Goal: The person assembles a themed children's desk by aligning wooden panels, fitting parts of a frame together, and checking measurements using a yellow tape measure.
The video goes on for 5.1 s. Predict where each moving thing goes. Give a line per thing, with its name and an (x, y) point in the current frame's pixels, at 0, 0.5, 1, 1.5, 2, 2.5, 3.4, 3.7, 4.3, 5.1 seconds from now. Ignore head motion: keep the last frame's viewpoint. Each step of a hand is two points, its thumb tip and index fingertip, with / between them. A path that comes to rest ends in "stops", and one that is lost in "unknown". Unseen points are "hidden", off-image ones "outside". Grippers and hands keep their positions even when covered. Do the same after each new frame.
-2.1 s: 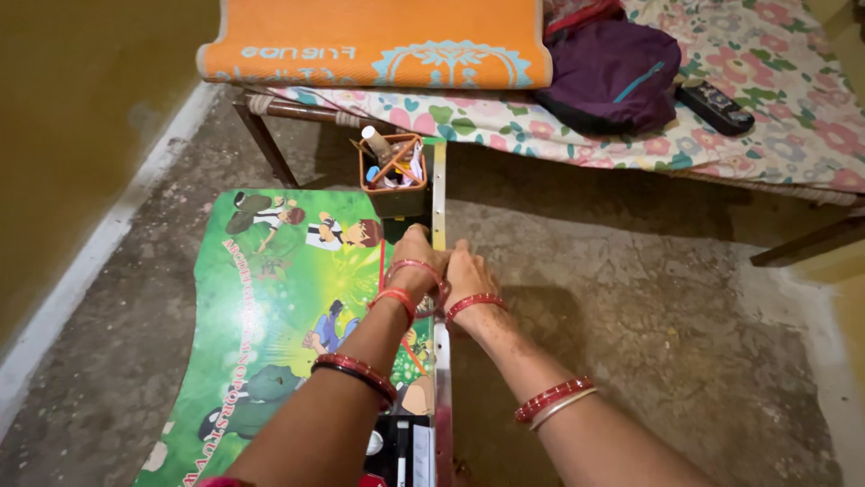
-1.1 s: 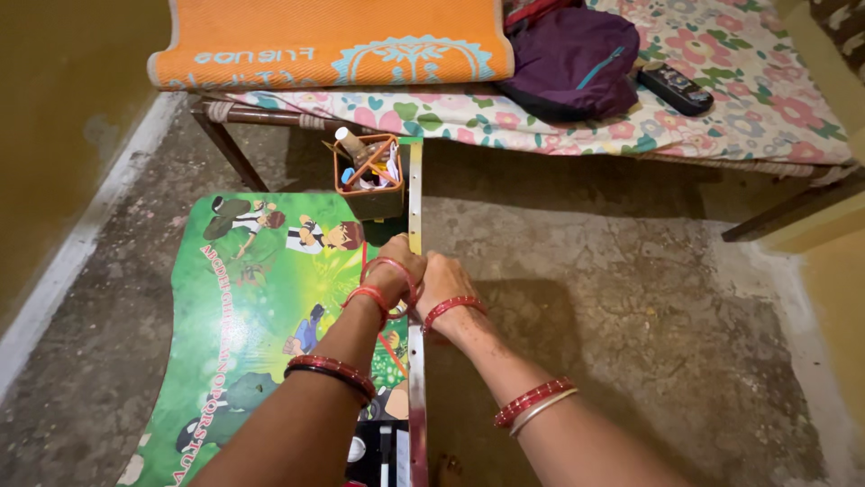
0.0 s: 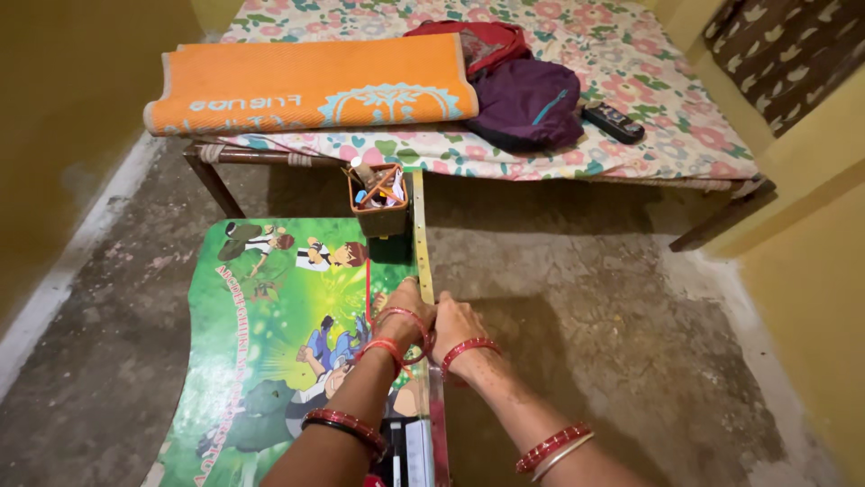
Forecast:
long shiny metal strip with holes: (426, 287) (420, 301) (425, 281) (425, 279) (420, 276) (416, 275) (423, 259) stops
left hand: (441, 305)/(417, 290) (432, 313)/(408, 301) (439, 284)/(409, 276) (435, 287)/(419, 276) (429, 286)/(413, 275) (426, 282)/(411, 274) (431, 256)/(421, 257) (430, 264)/(421, 252) (427, 267)/(416, 253) (429, 264)/(421, 248)
right hand: (430, 329)/(443, 311) (430, 345)/(437, 320) (419, 328)/(440, 284) (425, 309)/(436, 285) (421, 309)/(430, 288) (420, 311)/(429, 285) (417, 297)/(435, 278) (411, 306)/(421, 302) (412, 303)/(426, 295) (409, 303)/(420, 299)

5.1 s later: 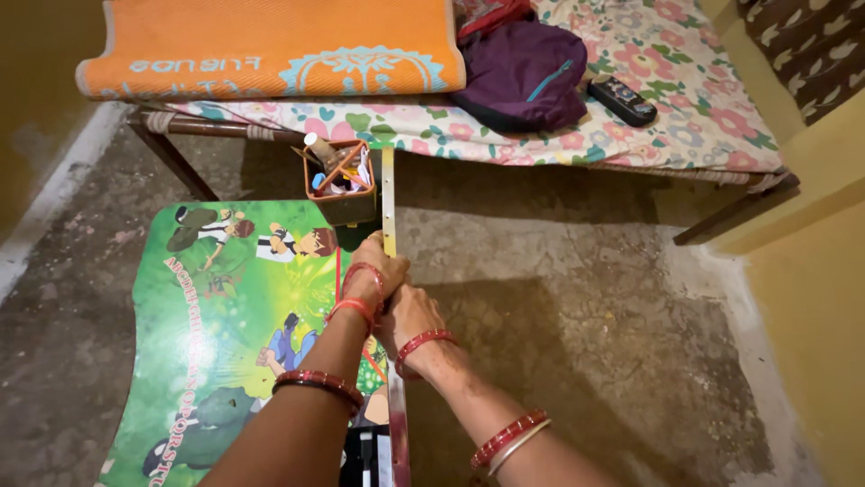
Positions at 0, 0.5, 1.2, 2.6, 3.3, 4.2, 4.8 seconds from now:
left hand: (401, 259)/(394, 240) (413, 254)/(377, 239) (408, 260)/(396, 255) (403, 253)/(393, 235) (415, 249)/(407, 232) (407, 249)/(401, 227) (403, 243)/(394, 221)
right hand: (371, 308)/(386, 302) (377, 318)/(416, 269) (381, 313)/(403, 291) (378, 304)/(395, 306) (391, 302)/(404, 304) (382, 300)/(406, 283) (380, 298)/(403, 273)

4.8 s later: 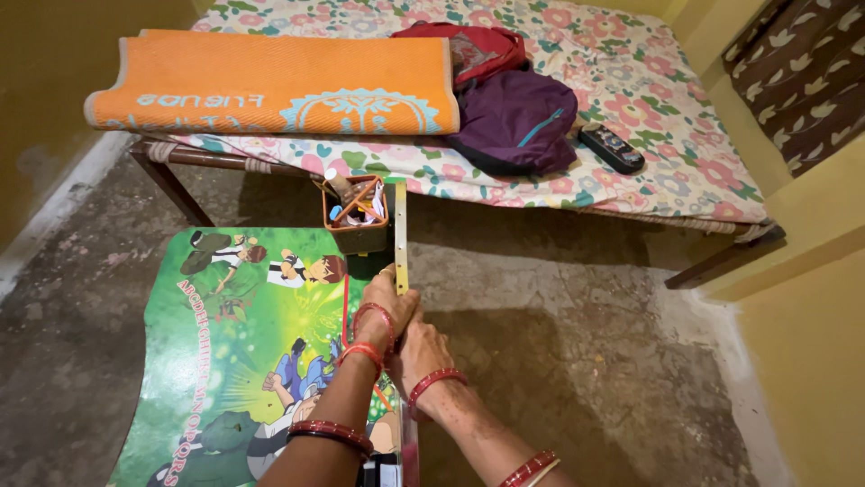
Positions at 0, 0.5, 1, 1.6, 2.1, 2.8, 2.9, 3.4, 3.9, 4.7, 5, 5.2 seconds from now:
brown square pen holder with stationery: (357, 214) (357, 214) (357, 214) (357, 214) (357, 214) (357, 214) (357, 214) (350, 217) (343, 214) (326, 297) stops
long shiny metal strip with holes: (403, 285) (395, 295) (389, 320) (407, 339) (378, 296) (398, 274) stops
left hand: (412, 291)/(403, 268) (401, 306)/(399, 302) (382, 365)/(382, 343) (406, 417)/(401, 382) (343, 350)/(331, 314) (318, 283)/(289, 251) (318, 256)/(277, 227) (338, 223)/(312, 224) (331, 219)/(334, 219) (315, 309)/(309, 299) (322, 306)/(306, 304) (321, 299)/(281, 292)
right hand: (390, 348)/(412, 321) (388, 371)/(408, 343) (404, 407)/(390, 383) (422, 455)/(403, 424) (353, 361)/(337, 322) (359, 283)/(337, 238) (365, 288)/(341, 240) (364, 279)/(354, 222) (367, 278)/(363, 222) (378, 270)/(375, 219) stops

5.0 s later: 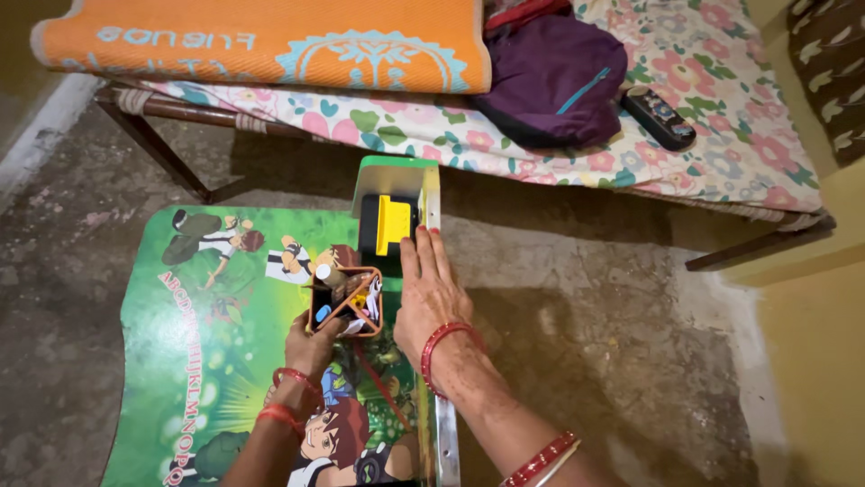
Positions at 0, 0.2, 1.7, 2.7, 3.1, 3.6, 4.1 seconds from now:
long shiny metal strip with holes: (438, 287) (438, 287) (438, 287) (425, 313) (430, 320) (439, 330) (447, 329)
left hand: (337, 322)/(318, 314) (336, 320)/(288, 309) (424, 350)/(419, 316) (405, 407)/(418, 369) (415, 421)/(427, 381) (417, 437)/(432, 391) (425, 450)/(439, 399)
right hand: (420, 308)/(411, 239) (415, 305)/(410, 239) (400, 350)/(411, 303) (419, 401)/(431, 333) (433, 413)/(436, 346) (450, 427)/(448, 366) (461, 409)/(455, 353)

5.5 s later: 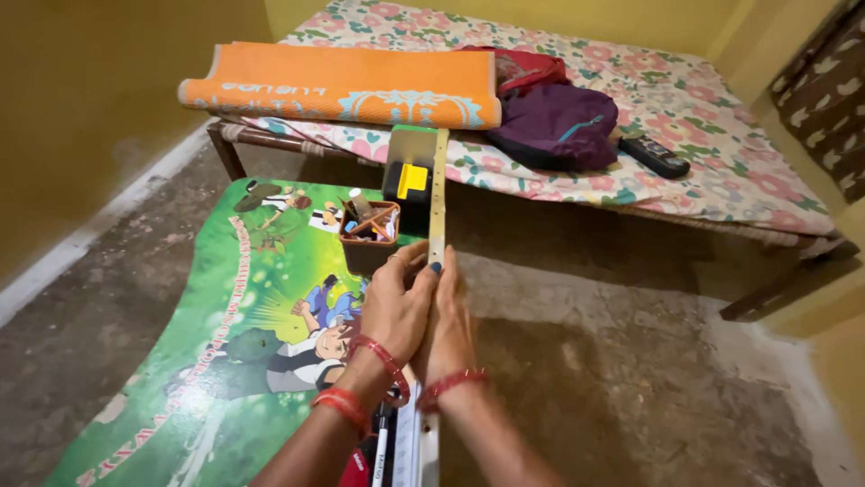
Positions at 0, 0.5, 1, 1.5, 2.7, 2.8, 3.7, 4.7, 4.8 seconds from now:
long shiny metal strip with holes: (437, 250) (458, 245) (453, 230) (448, 219) (446, 207) (448, 203) (475, 204) (467, 210) (467, 211)
left hand: (433, 269)/(428, 240) (465, 252)/(445, 227) (461, 254)/(449, 240) (470, 247)/(445, 228) (457, 221)/(439, 193) (459, 219)/(439, 188) (486, 229)/(469, 196) (474, 220)/(464, 198) (474, 221)/(464, 197)
right hand: (405, 292)/(453, 248) (423, 307)/(441, 286) (418, 311)/(432, 294) (422, 304)/(433, 292) (426, 274)/(439, 286) (428, 275)/(441, 284) (447, 279)/(459, 287) (436, 279)/(449, 289) (435, 279)/(450, 290)

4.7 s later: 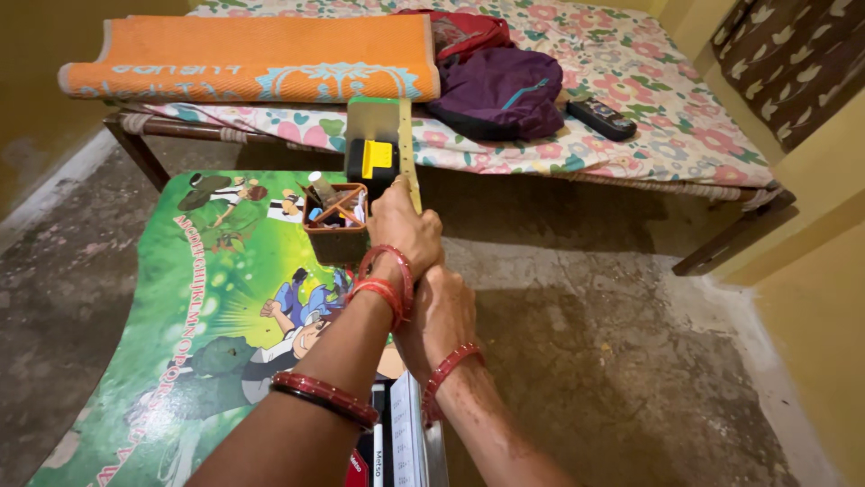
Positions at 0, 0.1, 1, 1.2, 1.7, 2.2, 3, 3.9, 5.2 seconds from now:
long shiny metal strip with holes: (415, 203) (415, 204) (422, 206) (421, 202) (423, 205) (431, 210) (427, 205) (422, 197) (416, 203)
left hand: (424, 212)/(410, 189) (424, 213)/(410, 187) (429, 214)/(414, 200) (429, 210)/(414, 198) (428, 211)/(415, 200) (436, 220)/(422, 207) (437, 219)/(423, 206) (437, 209)/(421, 204) (436, 206)/(414, 194)
right hand: (390, 283)/(406, 291) (389, 283)/(408, 291) (402, 283)/(418, 289) (400, 279)/(419, 283) (401, 282)/(419, 283) (404, 292)/(420, 298) (406, 288)/(425, 291) (403, 279)/(428, 290) (400, 283)/(427, 263)

